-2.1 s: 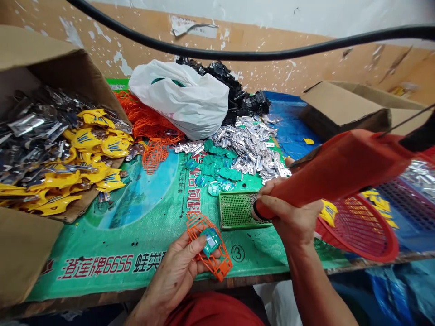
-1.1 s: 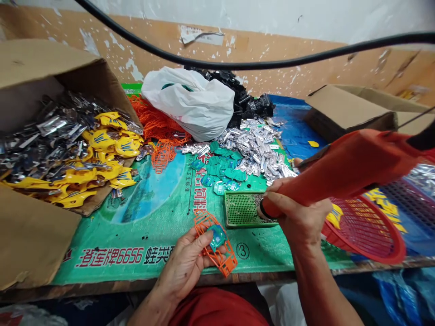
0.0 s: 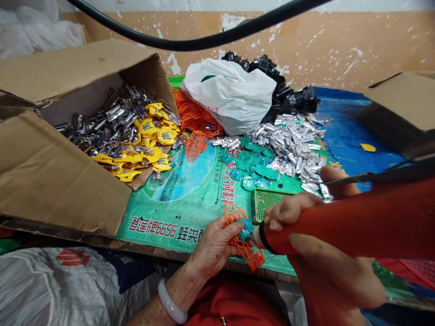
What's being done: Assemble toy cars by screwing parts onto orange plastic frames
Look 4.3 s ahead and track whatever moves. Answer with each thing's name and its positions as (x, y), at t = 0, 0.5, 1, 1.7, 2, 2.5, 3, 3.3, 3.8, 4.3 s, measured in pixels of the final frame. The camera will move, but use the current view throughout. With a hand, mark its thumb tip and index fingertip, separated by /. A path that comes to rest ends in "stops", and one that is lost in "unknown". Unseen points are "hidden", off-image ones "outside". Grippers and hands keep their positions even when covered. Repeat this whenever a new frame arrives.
orange plastic car frame with teal window: (243, 235) (244, 237) (243, 238) (243, 237) (236, 232) (220, 212) (218, 217) (216, 220) (220, 219) (228, 234)
small silver car part: hidden hidden hidden hidden hidden hidden hidden (223, 161) (224, 213) (236, 221)
left hand: (247, 223)/(247, 221) (249, 225)/(250, 222) (250, 225)/(253, 221) (245, 224)/(244, 217) (232, 219)/(235, 211) (215, 209)/(221, 202) (216, 212)/(221, 204) (210, 207)/(215, 198) (222, 206)/(226, 198) (235, 226)/(240, 206)
right hand: (295, 230)/(325, 173) (279, 232)/(293, 197) (265, 236)/(282, 213) (304, 177)/(313, 177) (285, 157)/(341, 123) (226, 151)/(226, 144) (225, 152)/(227, 145) (223, 162)/(220, 160) (237, 223)/(221, 214) (232, 236)/(232, 224)

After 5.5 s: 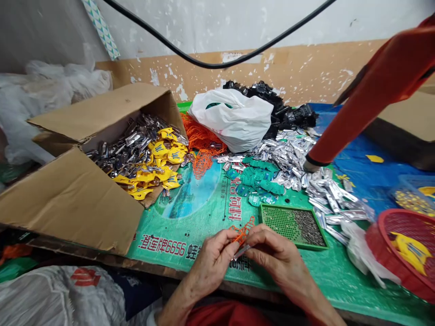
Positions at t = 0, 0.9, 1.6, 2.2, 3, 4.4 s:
orange plastic car frame with teal window: (241, 237) (260, 252) (266, 255) (263, 254) (263, 254) (263, 247)
small silver car part: (241, 253) (260, 278) hidden hidden hidden (266, 273)
left hand: (240, 241)/(247, 246) (251, 279)/(268, 274) (254, 289)/(278, 292) (253, 286)/(270, 293) (253, 283)/(273, 291) (247, 265)/(256, 271)
right hand: (245, 249)/(245, 252) (272, 278)/(266, 282) (283, 292)/(270, 288) (280, 287)/(267, 282) (280, 287)/(267, 287) (281, 275)/(272, 269)

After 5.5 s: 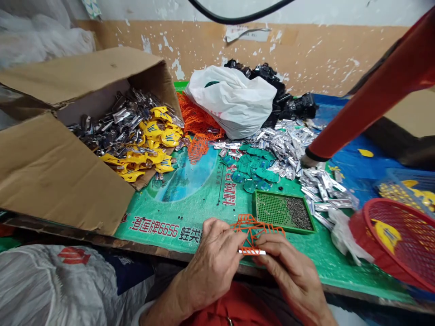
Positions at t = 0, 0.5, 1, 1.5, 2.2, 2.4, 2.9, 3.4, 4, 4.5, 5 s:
orange plastic car frame with teal window: (255, 233) (234, 228) (235, 222) (234, 231) (236, 233) (239, 241) (242, 246) (242, 246) (247, 243) (243, 248) (244, 248)
red electric screwdriver: (377, 92) (377, 92) (377, 92) (400, 74) (419, 165) (413, 167) (400, 172) (400, 173) (413, 187) (371, 189) (369, 187)
small silver car part: (253, 252) (237, 237) (239, 225) (238, 225) (238, 227) (241, 232) (245, 233) (246, 233) (249, 233) stops
left hand: (239, 249)/(248, 247) (236, 238)/(238, 244) (243, 231)/(239, 243) (245, 226)/(243, 239) (245, 226)/(238, 239) (247, 230)/(240, 244) (253, 233)/(245, 245) (254, 234)/(249, 243) (252, 238)/(250, 242) stops
right hand: (263, 255)/(256, 254) (242, 232)/(243, 242) (240, 227)/(233, 225) (319, 121)/(338, 97) (312, 186)/(326, 187) (313, 187)/(323, 189) (308, 189)/(315, 192) (307, 190)/(317, 193) (348, 190)/(370, 149) (293, 204)/(321, 155) (284, 210)/(295, 193)

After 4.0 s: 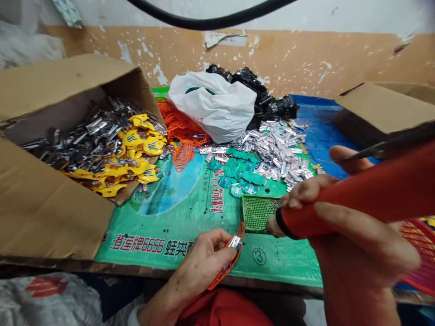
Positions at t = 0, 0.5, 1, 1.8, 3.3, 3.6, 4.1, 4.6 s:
orange plastic car frame with teal window: (232, 254) (228, 259) (229, 260) (225, 265) (217, 251) (222, 235) (223, 239) (223, 234)
red electric screwdriver: hidden hidden hidden hidden (321, 220) (338, 221) hidden hidden
small silver car part: (234, 243) (234, 242) (235, 243) (231, 244) (220, 236) (224, 236) (219, 253) hidden
left hand: (237, 248)/(236, 252) (236, 251)/(234, 252) (237, 250)/(235, 252) (243, 250)/(236, 253) (223, 242)/(220, 233) (227, 248)/(236, 250) (236, 257)/(237, 251) (232, 250)/(237, 255)
right hand: (312, 200)/(331, 156) (262, 218)/(287, 165) (257, 222)/(266, 204) (245, 223)/(261, 225) (252, 232)/(262, 230) (255, 232)/(269, 218) (262, 234)/(290, 175) (257, 230)/(286, 172)

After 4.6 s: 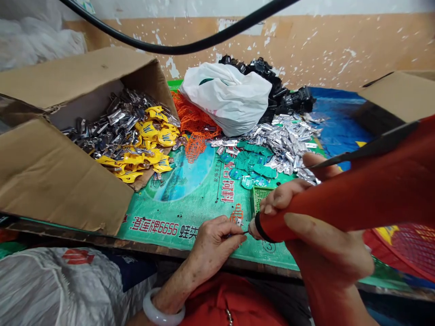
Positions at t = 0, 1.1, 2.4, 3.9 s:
orange plastic car frame with teal window: (236, 221) (237, 222) (225, 218) (231, 217)
red electric screwdriver: (353, 192) (359, 189) (333, 188) (331, 195)
small silver car part: hidden (231, 235) (228, 222) (234, 224)
left hand: (244, 236)/(249, 241) (243, 238)/(248, 238) (239, 237)/(230, 233) (233, 231)/(235, 238)
right hand: (278, 209)/(309, 156) (290, 221)/(301, 156) (263, 207)/(289, 153) (254, 217)/(263, 202)

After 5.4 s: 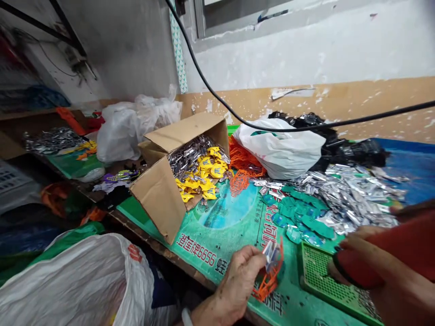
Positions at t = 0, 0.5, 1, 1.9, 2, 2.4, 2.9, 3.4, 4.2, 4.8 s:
orange plastic car frame with teal window: (270, 273) (274, 249) (258, 260) (233, 247) (230, 246) (221, 241) (257, 268) (276, 289) (277, 263) (280, 254)
small silver car part: (271, 255) hidden hidden hidden hidden (227, 243) (266, 280) (284, 308) hidden hidden
small silver car part: hidden hidden hidden hidden hidden hidden (258, 244) (280, 272) (275, 263) hidden
left hand: (266, 259)/(265, 266) (263, 273)/(275, 280) (241, 236)/(247, 228) unknown

